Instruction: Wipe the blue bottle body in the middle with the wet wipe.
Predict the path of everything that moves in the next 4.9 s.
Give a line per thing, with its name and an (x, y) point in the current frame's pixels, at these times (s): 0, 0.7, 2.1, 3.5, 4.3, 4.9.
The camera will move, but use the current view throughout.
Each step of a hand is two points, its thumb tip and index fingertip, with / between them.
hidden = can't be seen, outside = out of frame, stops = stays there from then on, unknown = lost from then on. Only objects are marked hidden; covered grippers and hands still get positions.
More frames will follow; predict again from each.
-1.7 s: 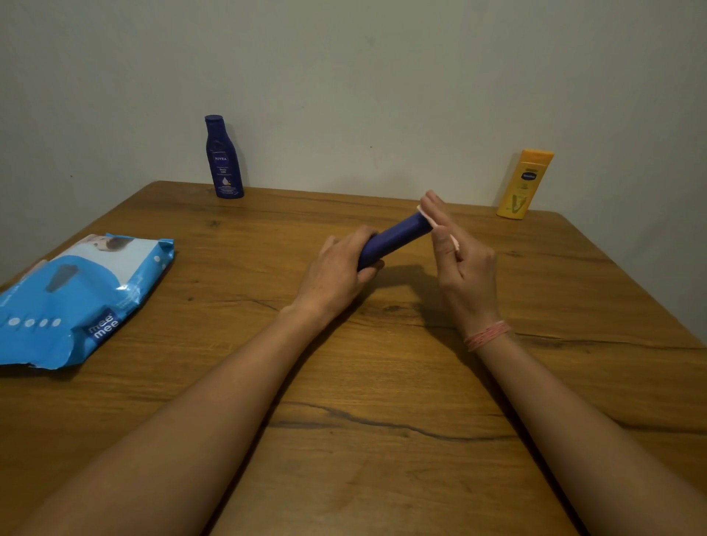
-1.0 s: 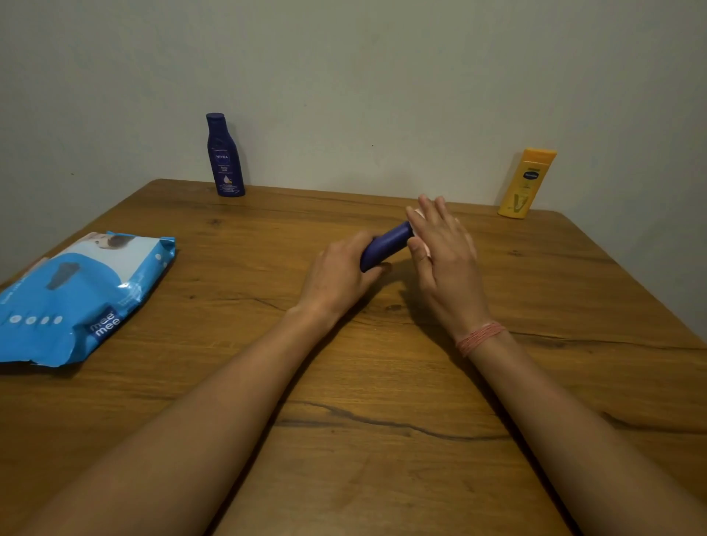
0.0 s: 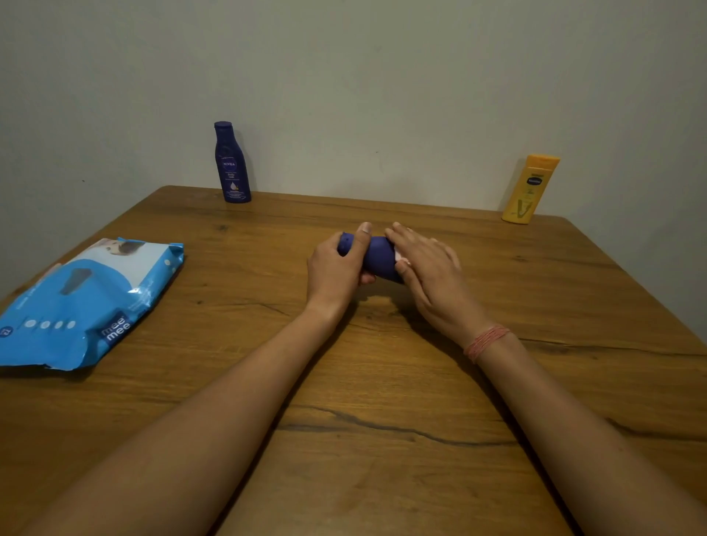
plain dark blue bottle: (378, 255) (423, 242) (367, 210) (389, 234) (363, 245) (418, 284)
pale pink wet wipe: (400, 257) (409, 258) (392, 264) (424, 277) (436, 271) (434, 264)
left hand: (365, 225)/(363, 248) (399, 247)/(413, 253) (362, 225)/(378, 225) (409, 241)/(398, 224) (356, 219)/(370, 227) (417, 249)/(445, 267)
right hand: (401, 258)/(391, 228) (424, 248)/(416, 238) (387, 272)/(392, 247) (399, 290)/(411, 284) (416, 250)/(420, 245) (414, 232)/(483, 194)

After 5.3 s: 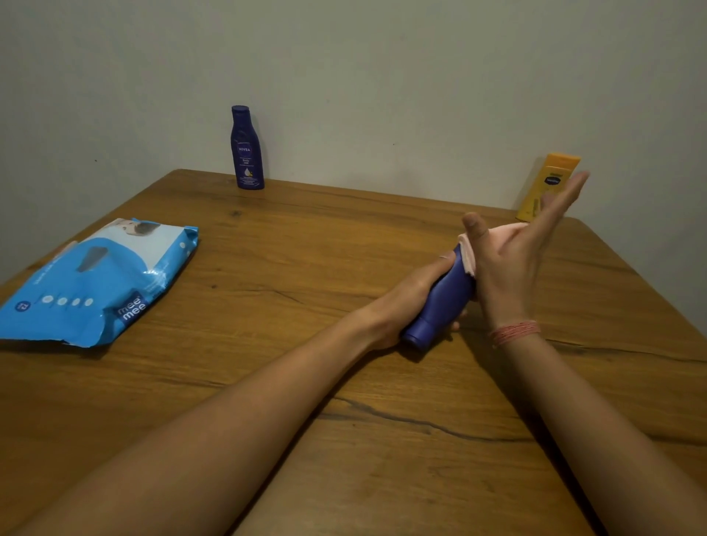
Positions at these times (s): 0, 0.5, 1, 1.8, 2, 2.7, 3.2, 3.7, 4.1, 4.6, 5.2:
plain dark blue bottle: (449, 293) (403, 251) (378, 244) (414, 261) (364, 241) (388, 237) (388, 228) (368, 218) (373, 223) (366, 232) (379, 236)
pale pink wet wipe: (486, 241) (406, 260) (383, 235) (430, 225) (380, 242) (396, 235) (421, 245) (401, 268) (382, 258) (395, 252) (412, 242)
left hand: (453, 253)/(471, 286) (409, 229)/(441, 232) (374, 225)/(408, 227) (422, 229)/(433, 226) (362, 214)/(379, 220) (378, 222)/(396, 221) (391, 219)/(400, 221) (365, 208)/(388, 204) (381, 216)/(405, 228) (352, 210)/(376, 220) (378, 225)/(380, 229)
right hand: (475, 204)/(569, 179) (404, 240)/(426, 200) (369, 262)/(382, 217) (422, 234)/(431, 196) (381, 268)/(372, 232) (389, 275)/(374, 237) (420, 244)/(412, 236) (408, 260)/(403, 255) (389, 273)/(384, 261) (408, 262)/(398, 248) (424, 265)/(416, 240)

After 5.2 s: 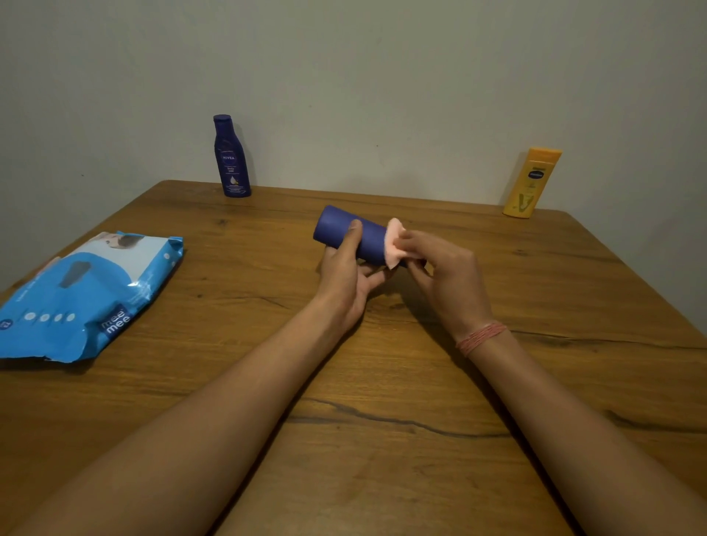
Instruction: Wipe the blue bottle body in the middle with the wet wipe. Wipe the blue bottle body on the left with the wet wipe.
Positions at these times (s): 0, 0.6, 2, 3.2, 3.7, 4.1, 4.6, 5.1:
plain dark blue bottle: (362, 238) (353, 228) (371, 173) stops
pale pink wet wipe: (394, 242) (373, 237) (421, 233) (416, 239) (417, 238) (415, 240) (421, 239) (414, 242)
left hand: (361, 227)/(364, 231) (354, 219)/(375, 227) (378, 154)/(362, 125) (365, 144)/(390, 130) (377, 142)/(392, 132) (375, 140)/(392, 130) (360, 110)/(365, 107) (223, 123)/(224, 113)
right hand: (408, 264)/(399, 240) (385, 263)/(374, 234) (438, 226)/(431, 214) (433, 228)/(422, 222) (433, 228)/(421, 223) (433, 229)/(421, 221) (439, 230)/(427, 221) (433, 231)/(421, 224)

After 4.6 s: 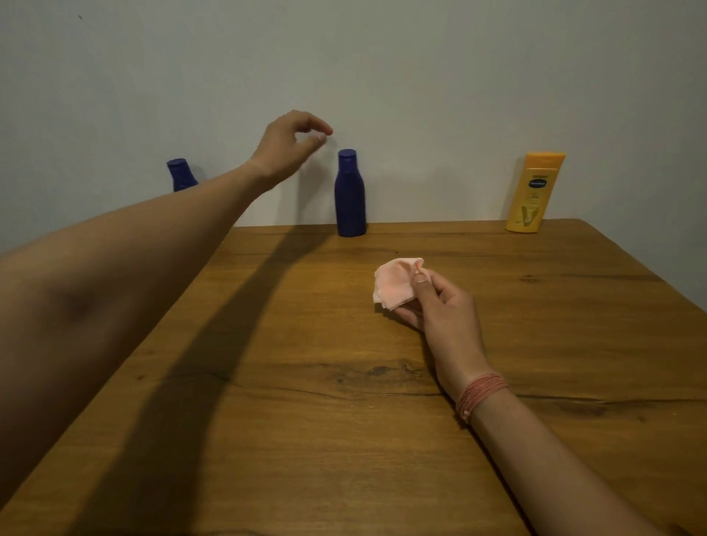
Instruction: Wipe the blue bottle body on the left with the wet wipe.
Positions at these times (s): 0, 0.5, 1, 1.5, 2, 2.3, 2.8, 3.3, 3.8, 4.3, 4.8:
blue Nivea lotion bottle: (184, 180) (186, 205) (232, 203) (283, 318) (274, 321) (281, 325) (306, 338) (321, 353) (320, 360) (300, 338) (301, 355)
pale pink wet wipe: (398, 282) (389, 286) (379, 290) (334, 311) (292, 367) (303, 359) (316, 334) (334, 321) (308, 332) (286, 376) (301, 353)
left hand: (320, 136)/(327, 132) (174, 168)/(178, 157) (198, 163)/(200, 163) (238, 246)/(275, 264) (240, 253)/(275, 273) (249, 253)/(283, 275) (276, 261)/(311, 271) (302, 265)/(339, 283) (320, 276)/(349, 276) (301, 261)/(335, 264) (316, 269)/(352, 276)
right hand: (417, 270)/(403, 260) (410, 273)/(398, 263) (406, 268)/(389, 264) (344, 316)/(337, 308) (295, 372)/(290, 356) (303, 364)/(297, 355) (318, 335)/(311, 322) (328, 324)/(321, 305) (313, 333)/(307, 315) (305, 367)/(289, 347) (315, 351)/(297, 330)

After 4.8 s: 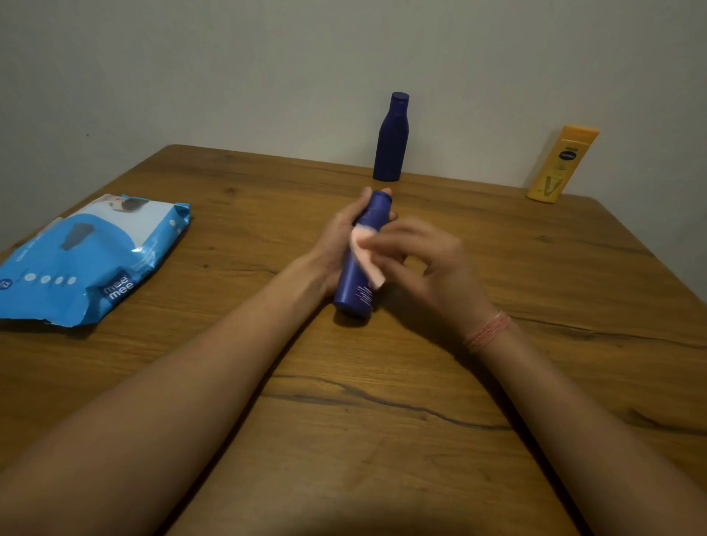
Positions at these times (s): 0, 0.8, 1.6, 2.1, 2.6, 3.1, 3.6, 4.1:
blue Nivea lotion bottle: (361, 260) (352, 261) (372, 265) (383, 267) (373, 252) (350, 236) (351, 249) (382, 265)
pale pink wet wipe: (366, 255) (345, 280) (392, 241) (400, 233) (357, 254) (347, 268) (368, 256) (385, 236)
left hand: (377, 192)/(405, 205) (374, 202)/(397, 209) (387, 208)/(403, 218) (394, 210)/(415, 205) (380, 197)/(395, 191) (366, 182)/(370, 175) (339, 179)/(346, 193) (377, 201)/(394, 206)
right hand: (377, 256)/(365, 236) (360, 286)/(343, 266) (402, 245)/(390, 225) (402, 240)/(392, 221) (371, 265)/(360, 249) (368, 271)/(355, 254) (378, 272)/(371, 256) (398, 241)/(390, 225)

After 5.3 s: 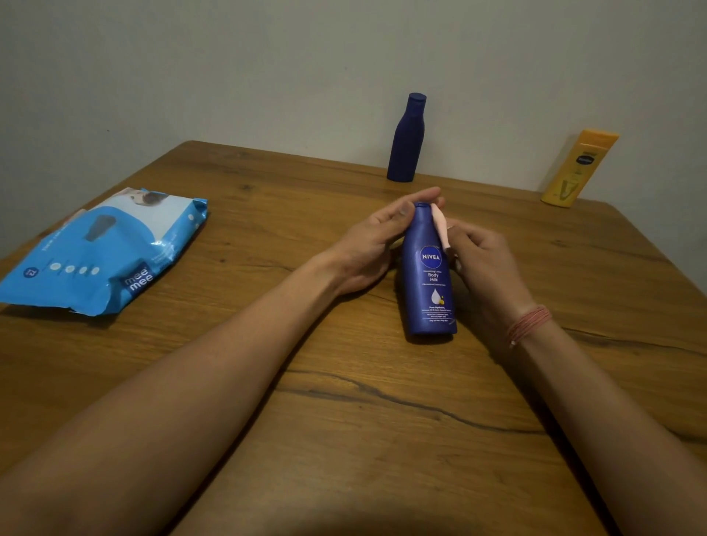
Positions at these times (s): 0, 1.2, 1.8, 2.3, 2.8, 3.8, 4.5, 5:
blue Nivea lotion bottle: (426, 273) (444, 248) (455, 258) (461, 253) (467, 251) (469, 249) (439, 249) (442, 241)
pale pink wet wipe: (440, 227) (500, 215) (508, 230) (525, 217) (532, 216) (532, 230) (459, 202) (468, 178)
left hand: (413, 205)/(433, 195) (459, 223)/(481, 252) (468, 260)/(464, 242) (479, 267)/(470, 235) (464, 278)/(467, 221) (477, 260)/(469, 243) (448, 212)/(465, 225) (431, 213)/(455, 230)
right hand: (441, 221)/(422, 223) (504, 188)/(467, 205) (483, 206)/(475, 216) (483, 206)/(489, 189) (489, 199)/(495, 184) (541, 206)/(527, 211) (453, 208)/(457, 171) (467, 211)/(470, 177)

